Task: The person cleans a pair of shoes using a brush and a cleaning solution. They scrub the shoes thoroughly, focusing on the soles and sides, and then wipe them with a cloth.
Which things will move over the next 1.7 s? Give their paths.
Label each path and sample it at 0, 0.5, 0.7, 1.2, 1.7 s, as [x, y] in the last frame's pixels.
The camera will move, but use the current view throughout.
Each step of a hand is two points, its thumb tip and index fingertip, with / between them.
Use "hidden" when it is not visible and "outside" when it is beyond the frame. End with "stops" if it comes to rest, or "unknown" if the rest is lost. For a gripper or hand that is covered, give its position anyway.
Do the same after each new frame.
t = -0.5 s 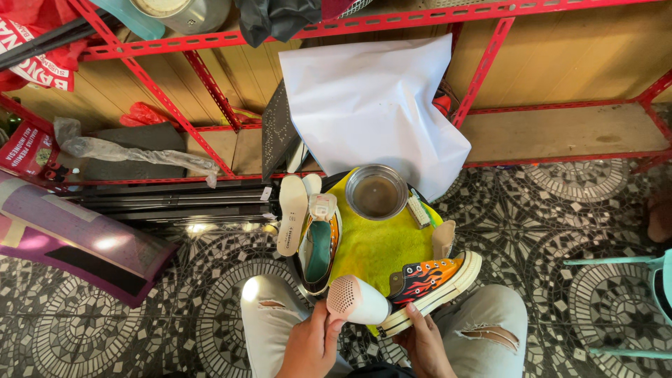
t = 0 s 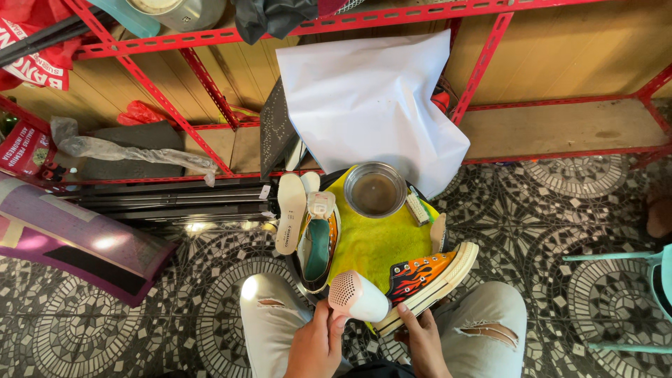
white and pink hair dryer: [357, 297] [358, 298] [359, 298] [344, 300] [337, 297]
black sneaker with orange flames: [425, 283] [422, 283] [422, 283] [421, 292] [399, 293]
left hand: [342, 318]/[334, 309] [344, 321]/[336, 309] [345, 320]/[337, 309] [321, 321]/[334, 300] [313, 320]/[325, 295]
right hand: [403, 304]/[403, 304] [397, 306]/[404, 303] [400, 305]/[404, 303] [432, 297]/[405, 295] [425, 293]/[385, 306]

